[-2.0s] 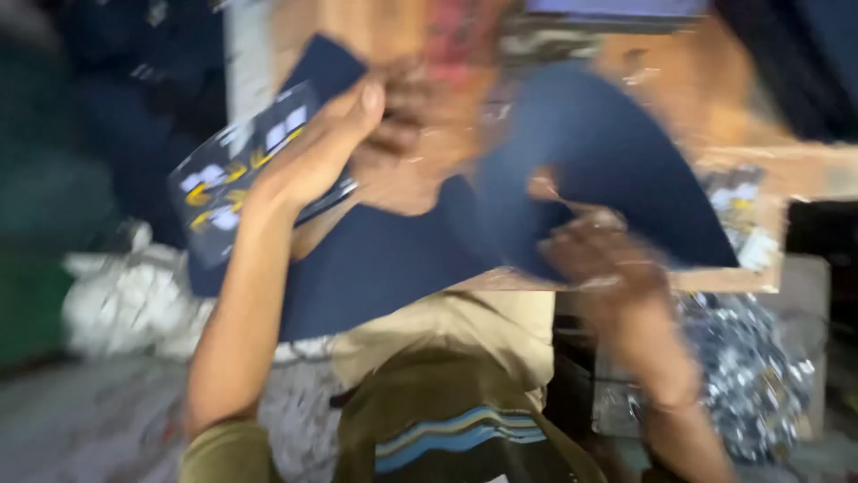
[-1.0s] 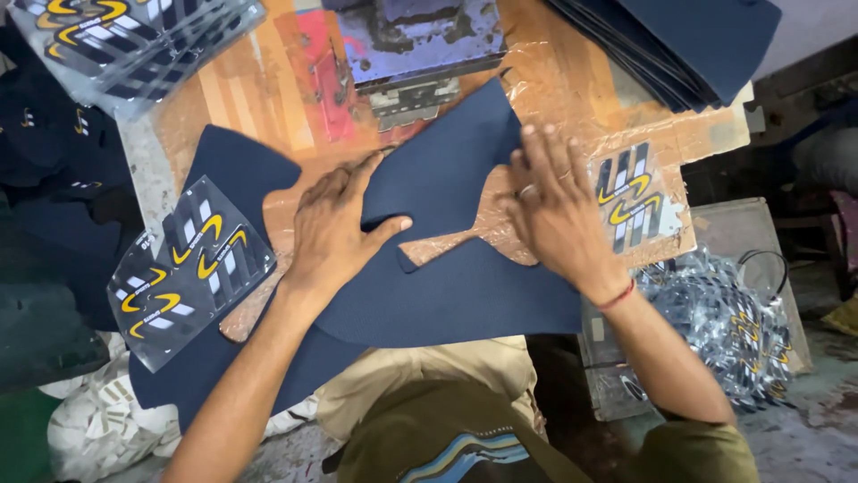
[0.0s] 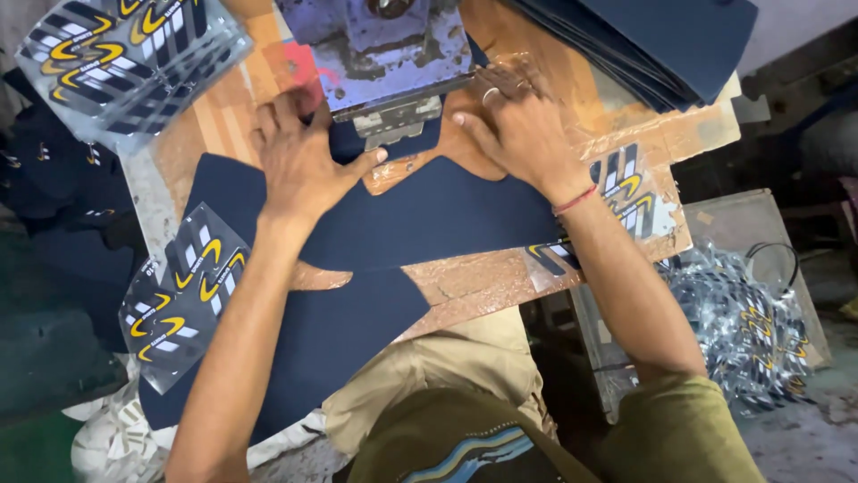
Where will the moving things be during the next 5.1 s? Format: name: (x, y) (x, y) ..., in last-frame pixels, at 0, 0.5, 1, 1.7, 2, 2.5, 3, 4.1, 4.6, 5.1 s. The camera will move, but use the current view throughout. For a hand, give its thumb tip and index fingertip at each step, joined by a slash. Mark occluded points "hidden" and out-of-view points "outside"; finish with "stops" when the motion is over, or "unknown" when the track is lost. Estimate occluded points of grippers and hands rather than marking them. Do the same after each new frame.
navy fabric shoe upper: (288, 356) (288, 356) (288, 356) (288, 356) (288, 356) (288, 356) (225, 404) (196, 394) (12, 334) hidden
navy fabric shoe upper: (375, 225) (378, 240) (357, 229) (393, 226) (393, 228) (404, 219) (372, 229) stops
clear logo transfer sheet: (181, 295) (181, 295) (181, 295) (181, 295) (181, 295) (181, 295) (207, 298) (379, 350) (545, 168) (579, 182)
clear logo transfer sheet: (614, 208) (665, 228) (347, 231) (345, 124) (343, 124) (342, 124) (330, 131) stops
left hand: (379, 157)/(331, 100) (388, 221)/(368, 167) (377, 220)/(367, 156) (396, 213)/(356, 158) (396, 213)/(354, 156) (396, 216)/(356, 158) (214, 264)/(150, 229) (348, 356)/(335, 335) (0, 418)/outside (300, 227)/(225, 190)
right hand: (454, 121)/(472, 85) (723, 238)/(727, 237) (447, 227)/(432, 194) (444, 128)/(444, 108) (441, 129)/(446, 105) (441, 131)/(447, 112) (480, 237)/(479, 226) (432, 328)/(414, 313) (503, 220)/(517, 191) (566, 216)/(569, 208)

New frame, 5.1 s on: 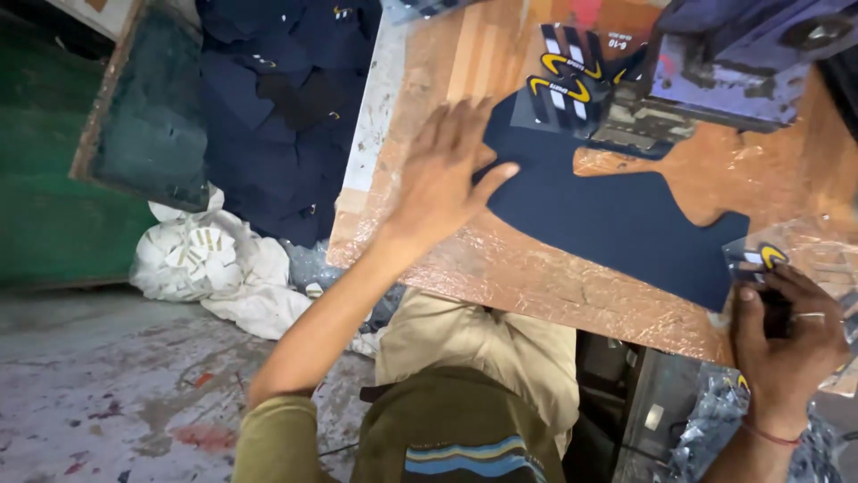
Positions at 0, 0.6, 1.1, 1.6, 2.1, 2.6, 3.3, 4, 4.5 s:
navy fabric shoe upper: (563, 201) (553, 203) (453, 247) (389, 260) stops
navy fabric shoe upper: hidden hidden hidden (729, 198) (617, 285) (622, 218) (607, 224) (605, 207) (606, 211)
clear logo transfer sheet: (798, 275) (844, 316) (843, 333) (843, 333) (843, 333) (843, 333) outside (699, 138) (703, 140)
clear logo transfer sheet: (583, 83) (579, 91) (463, 142) (419, 168) stops
left hand: (513, 166)/(483, 97) (552, 112)/(535, 35) (440, 182)/(422, 124) (507, 170)/(511, 103) (595, 234)/(601, 128) (602, 150)/(581, 65) (594, 215)/(598, 139) (604, 213)/(592, 127) (603, 207)/(604, 127)
right hand: (757, 299)/(766, 293) (793, 303)/(805, 303) outside (725, 331)/(701, 302) (673, 254)/(710, 196) (727, 158)/(760, 139) outside (759, 149)/(779, 124) (774, 139)/(800, 107)

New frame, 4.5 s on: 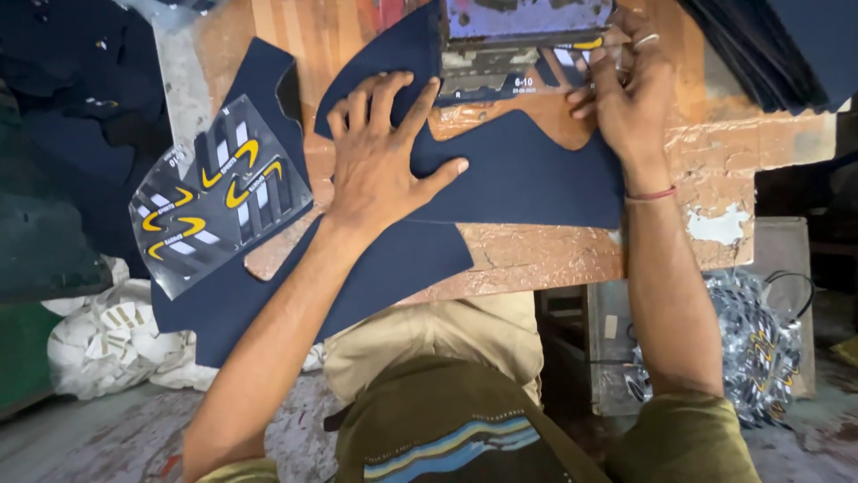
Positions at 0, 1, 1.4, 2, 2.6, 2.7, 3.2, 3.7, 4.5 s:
navy fabric shoe upper: (228, 302) (228, 302) (276, 313) (252, 319) (259, 317) (270, 294) (241, 327) hidden hidden
navy fabric shoe upper: (442, 181) (402, 175) (402, 175) (402, 175) (402, 175) (402, 175) (402, 175) (402, 175) (292, 278)
clear logo transfer sheet: (530, 70) (508, 72) (508, 72) (508, 72) (508, 72) (508, 72) (508, 72) (508, 72) (340, 139)
clear logo transfer sheet: (217, 195) (217, 195) (229, 219) (207, 221) (279, 445) (280, 432) (637, 207) (618, 183) (720, 228)
left hand: (462, 167)/(431, 85) (216, 148)/(160, 101) (234, 177)/(192, 168) (220, 168)/(151, 121) (281, 414)/(286, 420) (326, 356)/(321, 346) (249, 290)/(134, 226) (168, 155)/(115, 116) (263, 172)/(232, 160)
right hand: (598, 48)/(611, 8) (583, 186)/(580, 185) (328, 185)/(296, 148) (286, 142)/(225, 108) (289, 164)/(245, 121) (293, 237)/(255, 188) (664, 157)/(692, 132) (621, 201)/(619, 209) outside

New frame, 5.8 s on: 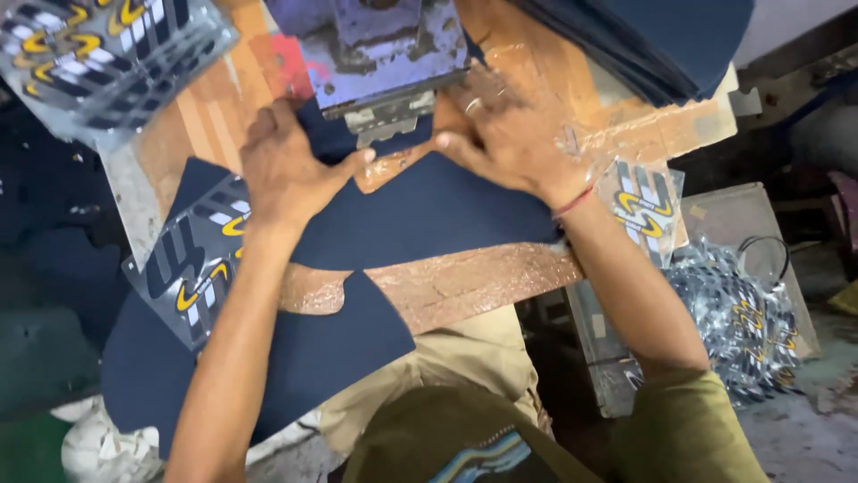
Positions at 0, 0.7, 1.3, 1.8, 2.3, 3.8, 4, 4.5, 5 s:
navy fabric shoe upper: (201, 376) (201, 376) (201, 376) (201, 376) (201, 376) (136, 412) (229, 387) (263, 375) (242, 380)
navy fabric shoe upper: (369, 225) (372, 220) (368, 230) (377, 223) (370, 223) (347, 222) stops
clear logo transfer sheet: (201, 255) (201, 255) (201, 255) (201, 255) (201, 255) (183, 354) (294, 306) (260, 260) outside
clear logo transfer sheet: (630, 212) (630, 212) (617, 220) (428, 113) (436, 112) stops
left hand: (365, 155)/(292, 109) (374, 154)/(316, 91) (380, 218)/(349, 161) (393, 208)/(361, 156) (391, 204)/(349, 147) (137, 367)/(115, 364) (227, 295)/(197, 272) (237, 231)/(189, 185) (209, 211)/(239, 203)
right hand: (440, 134)/(452, 79) (459, 115)/(465, 87) (666, 215)/(684, 188) (481, 90)/(484, 71) (491, 75)/(497, 45) (433, 333)/(448, 243) (346, 286)/(372, 175) (322, 190)/(305, 180) (395, 444)/(378, 456)

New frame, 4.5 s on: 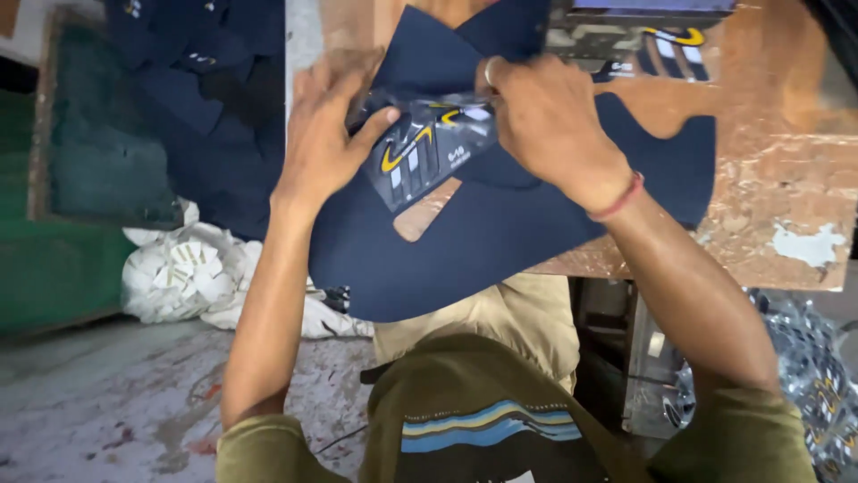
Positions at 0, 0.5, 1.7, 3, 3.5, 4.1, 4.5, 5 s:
navy fabric shoe upper: (389, 262) (361, 259) hidden hidden hidden hidden hidden hidden
navy fabric shoe upper: (516, 134) (516, 134) (516, 134) (329, 263) (315, 219) stops
navy fabric shoe upper: hidden hidden hidden hidden (519, 214) (528, 145) (526, 150) (511, 155)
clear logo transfer sheet: (429, 145) (432, 400) hidden hidden hidden hidden hidden hidden
clear logo transfer sheet: (643, 56) (643, 56) (643, 56) (366, 137) (369, 109) stops
clear logo transfer sheet: hidden hidden hidden outside outside outside outside (857, 276)
left hand: (394, 113)/(373, 46) (384, 80)/(396, 88) outside (307, 161)/(265, 138) (540, 134)/(527, 59) (549, 78)/outside (557, 72)/outside (538, 142)/(539, 73)
right hand: (495, 99)/(483, 83) (471, 378)/(452, 382) outside outside (606, 276)/(589, 254) (631, 94)/(671, 27) (687, 62)/(717, 19) outside

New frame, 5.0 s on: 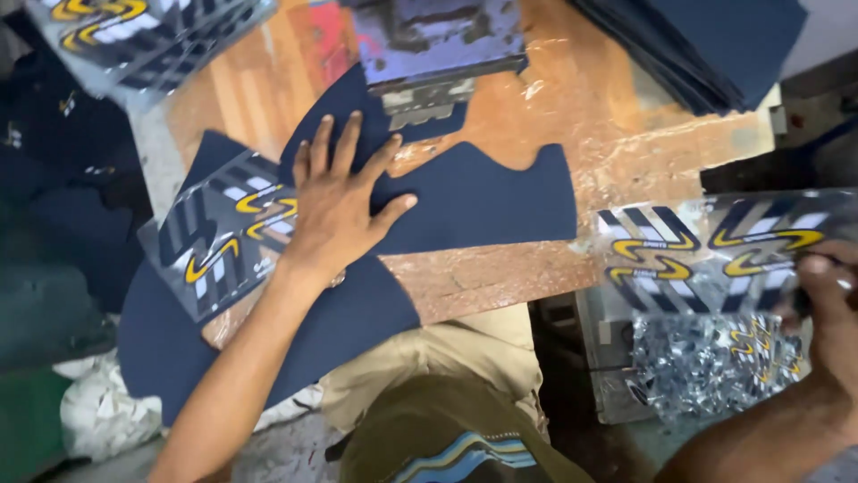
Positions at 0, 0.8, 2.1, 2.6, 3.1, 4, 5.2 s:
navy fabric shoe upper: (181, 362) (181, 362) (181, 362) (284, 346) (427, 266) (277, 380) hidden
navy fabric shoe upper: (395, 215) (402, 209) (400, 202) (421, 197) stops
clear logo transfer sheet: (228, 231) (228, 231) (228, 231) (248, 259) (419, 276) (296, 269) hidden
clear logo transfer sheet: (711, 255) (361, 90) (365, 83) (360, 112) stops
left hand: (412, 201)/(392, 140) (412, 197)/(370, 126) (416, 197)/(370, 125) (263, 221)/(224, 172) (437, 234)/(420, 151) (254, 177)/(270, 203) (183, 41)/(139, 37)
right hand: (792, 261)/(788, 260) (468, 114)/(480, 82) (464, 112)/(471, 88) (530, 227)/(525, 222) (430, 266)/(442, 191) (348, 306)/(341, 280) (752, 262)/(748, 259)

